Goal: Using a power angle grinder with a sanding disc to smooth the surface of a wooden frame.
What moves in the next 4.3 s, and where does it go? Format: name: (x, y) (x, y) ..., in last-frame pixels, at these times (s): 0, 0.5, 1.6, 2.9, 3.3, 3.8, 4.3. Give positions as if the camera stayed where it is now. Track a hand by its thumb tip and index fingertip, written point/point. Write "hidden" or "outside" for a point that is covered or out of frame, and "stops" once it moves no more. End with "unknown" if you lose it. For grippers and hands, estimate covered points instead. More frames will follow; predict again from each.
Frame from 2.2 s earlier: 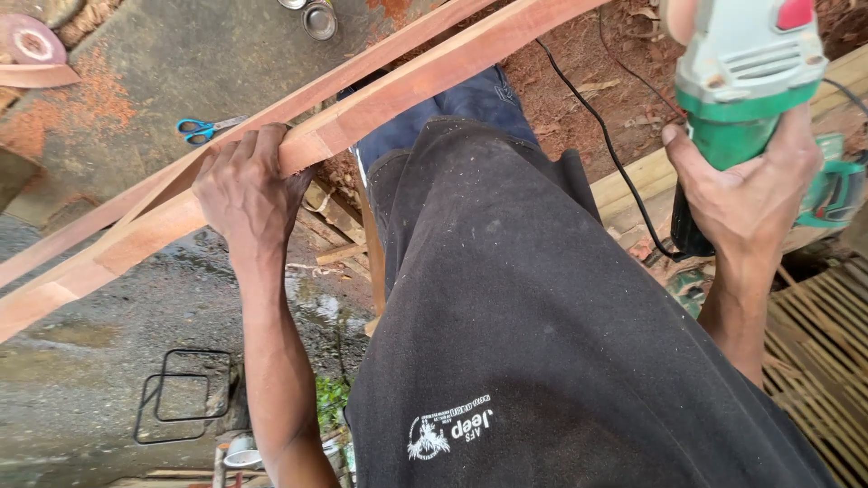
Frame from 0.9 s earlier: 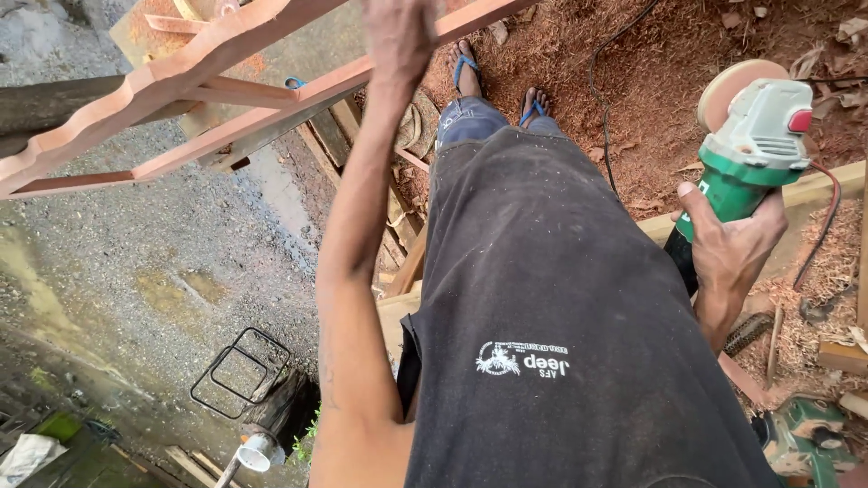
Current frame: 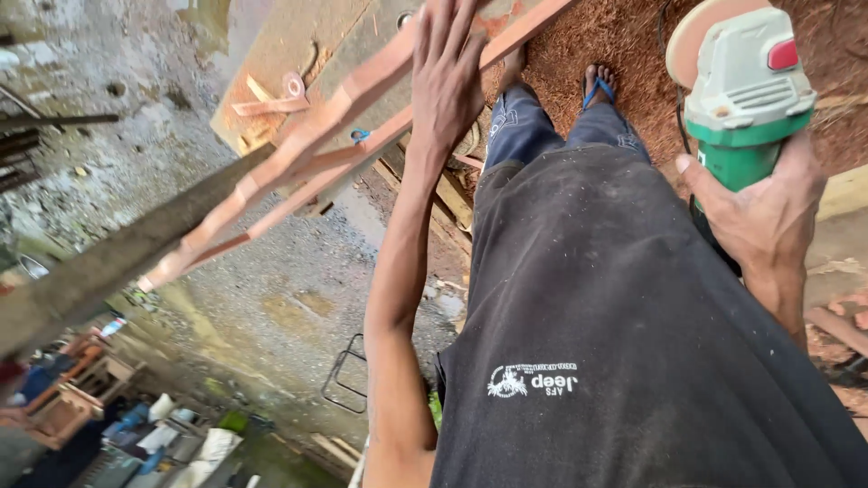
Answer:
green and white angle grinder: (746, 119) (677, 141) (512, 9) outside outside outside outside
left hand: (461, 66)/(483, 41) (389, 54)/(373, 9) (508, 34)/(531, 39) outside/(510, 37) (493, 16)/(501, 46) (484, 3)/(491, 46) outside/(529, 25)
right hand: (685, 156)/(757, 128) (617, 165)/(649, 183) (516, 75)/(557, 18) (494, 51)/(539, 22) (477, 63)/(515, 42) (471, 70)/(515, 20) (508, 50)/outside

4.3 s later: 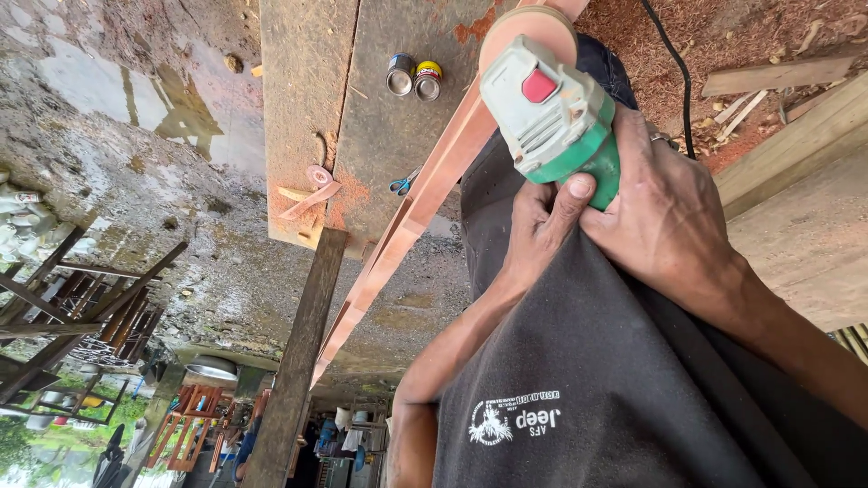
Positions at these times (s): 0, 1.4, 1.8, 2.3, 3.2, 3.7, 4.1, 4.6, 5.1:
green and white angle grinder: (556, 127) (494, 173) (510, 161) (622, 163) (376, 319) (350, 331) (354, 327) stops
left hand: (582, 178)/(595, 171) (534, 210)/(542, 204) (537, 227)/(544, 198) (430, 259)/(391, 265) (353, 362)/(348, 349) (341, 370)/(356, 330) (345, 364)/(359, 324) (348, 361)/(365, 323) (355, 355)/(368, 320)
right hand: (579, 194)/(612, 118) (527, 229)/(543, 183) (530, 224)/(565, 180) (606, 183)/(668, 222) (390, 341)/(386, 316) (374, 344)/(368, 324) stops

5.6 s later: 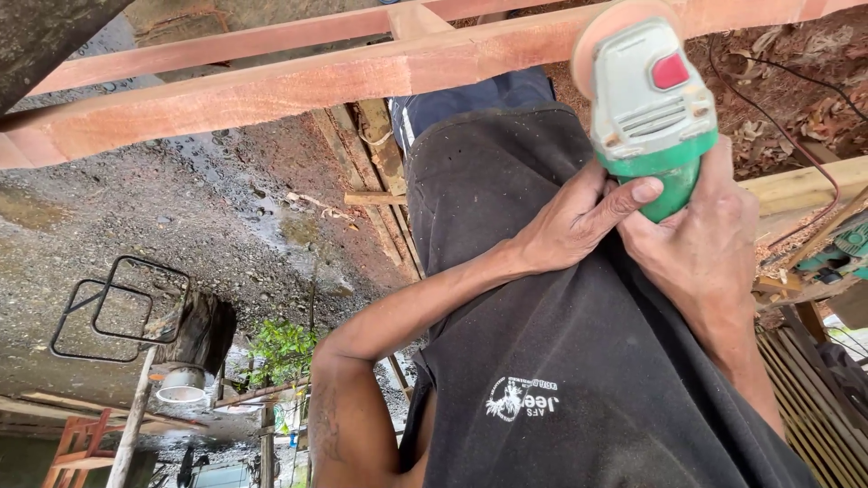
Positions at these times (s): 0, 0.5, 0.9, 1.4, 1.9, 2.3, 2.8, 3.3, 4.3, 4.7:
green and white angle grinder: (652, 126) (617, 114) (577, 112) (576, 107) (603, 105) (647, 107) (593, 129) (572, 128) (626, 120) (644, 116)
left hand: (652, 181)/(668, 131) (632, 180)/(596, 142) (591, 176)/(564, 129) (589, 173)/(565, 132) (605, 168)/(600, 147) (645, 168)/(644, 144) (606, 195)/(573, 158) (586, 193)/(560, 156) (622, 181)/(627, 161) (642, 184)/(613, 152)
right hand: (624, 190)/(685, 152) (581, 179)/(627, 138) (553, 179)/(595, 143) (551, 175)/(596, 138) (590, 173)/(628, 118) (620, 175)/(682, 111) (559, 188)/(601, 153) (547, 190)/(590, 158) (602, 186)/(657, 130) (594, 175)/(644, 139)

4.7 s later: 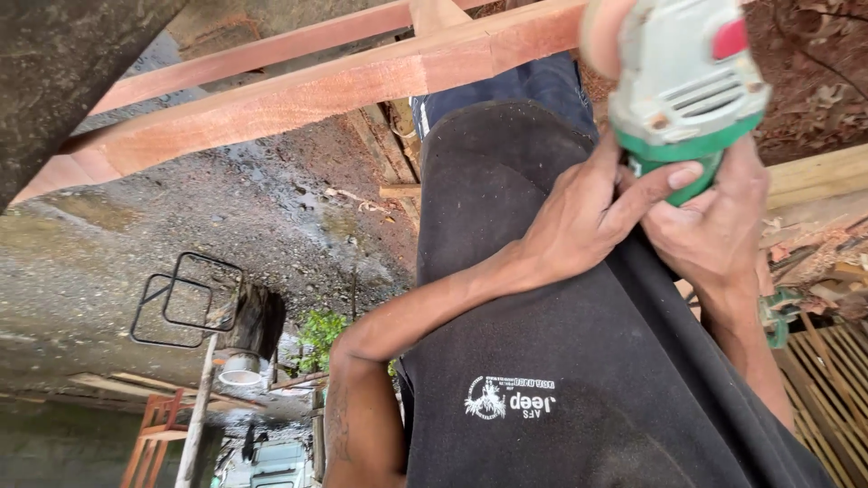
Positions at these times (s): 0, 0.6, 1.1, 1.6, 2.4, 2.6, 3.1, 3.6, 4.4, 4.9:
green and white angle grinder: (685, 100) (601, 98) (621, 89) (690, 91) (742, 94) (661, 105) (605, 113) (626, 106) (724, 95) (823, 72)
left hand: (679, 178)/(651, 141) (614, 167)/(590, 136) (624, 159)/(609, 156) (685, 161)/(670, 164) (734, 168)/(705, 149) (668, 176)/(643, 153) (615, 185)/(593, 161) (627, 176)/(612, 174) (718, 166)/(702, 149) (830, 148)/(774, 134)
right hand: (630, 167)/(686, 125) (596, 167)/(620, 129) (618, 166)/(647, 102) (666, 170)/(726, 124) (692, 163)/(744, 105) (639, 176)/(682, 130) (604, 182)/(627, 131) (624, 180)/(652, 118) (692, 166)/(757, 92) (775, 137)/(818, 95)

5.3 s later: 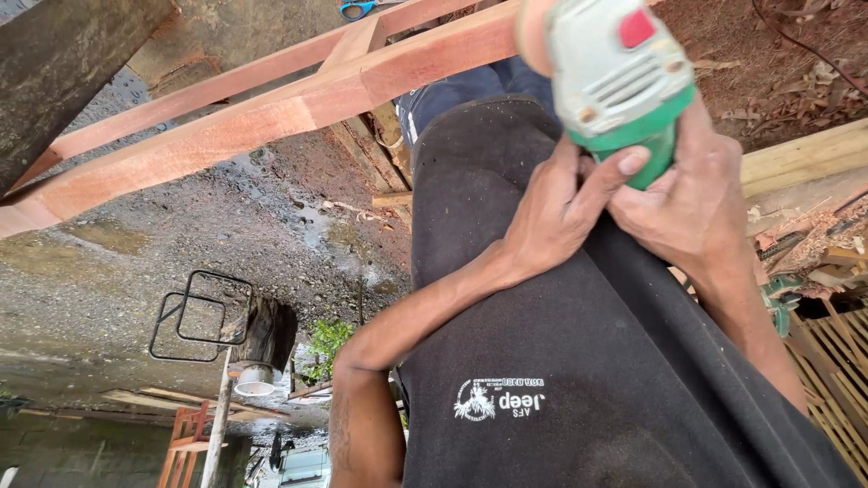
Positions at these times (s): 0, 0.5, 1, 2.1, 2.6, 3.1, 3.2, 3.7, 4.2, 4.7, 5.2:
green and white angle grinder: (621, 87) (642, 77) (704, 62) (841, 44) (671, 63) (632, 63) (650, 58) (719, 33) (769, 25) (829, 36) (821, 41)
left hand: (634, 156)/(614, 144) (658, 146)/(632, 146) (711, 134)/(681, 129) (806, 125)/(820, 95) (688, 137)/(651, 134) (651, 132)/(630, 137) (665, 130)/(634, 144) (716, 107)/(686, 121) (750, 97)/(748, 101) (791, 116)/(791, 101) (778, 121)/(762, 104)
right hand: (607, 152)/(645, 92) (639, 149)/(667, 76) (684, 135)/(718, 87) (769, 116)/(867, 62) (655, 138)/(691, 72) (637, 139)/(663, 61) (650, 133)/(681, 51) (692, 111)/(736, 36) (724, 106)/(794, 49) (754, 111)/(841, 51) (736, 113)/(815, 61)

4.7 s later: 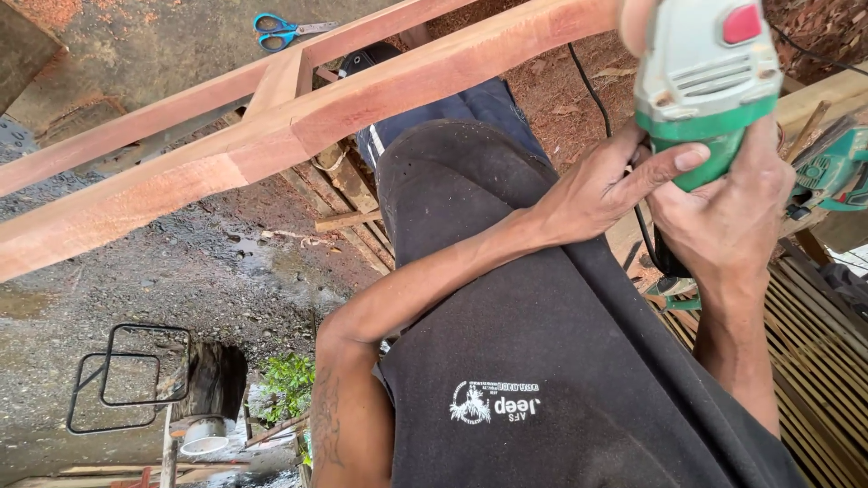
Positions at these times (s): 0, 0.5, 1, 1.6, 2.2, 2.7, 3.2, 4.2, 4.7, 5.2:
green and white angle grinder: (705, 85) (700, 89) (548, 108) (602, 82) (641, 70) (716, 96) (689, 87) (562, 119) (614, 103) (552, 106)
left hand: (687, 157)/(684, 134) (678, 163)/(662, 137) (574, 176)/(551, 176) (612, 156)/(575, 174) (632, 140)/(629, 135) (687, 165)/(677, 145) (676, 154)/(677, 131) (581, 190)/(555, 184) (617, 173)/(587, 182) (572, 177)/(548, 172)
right hand: (657, 147)/(716, 96) (643, 149)/(698, 104) (556, 177)/(572, 120) (591, 155)/(614, 105) (617, 141)/(660, 80) (663, 156)/(720, 109) (653, 146)/(705, 96) (568, 192)/(582, 133) (594, 167)/(626, 112) (552, 175)/(568, 125)

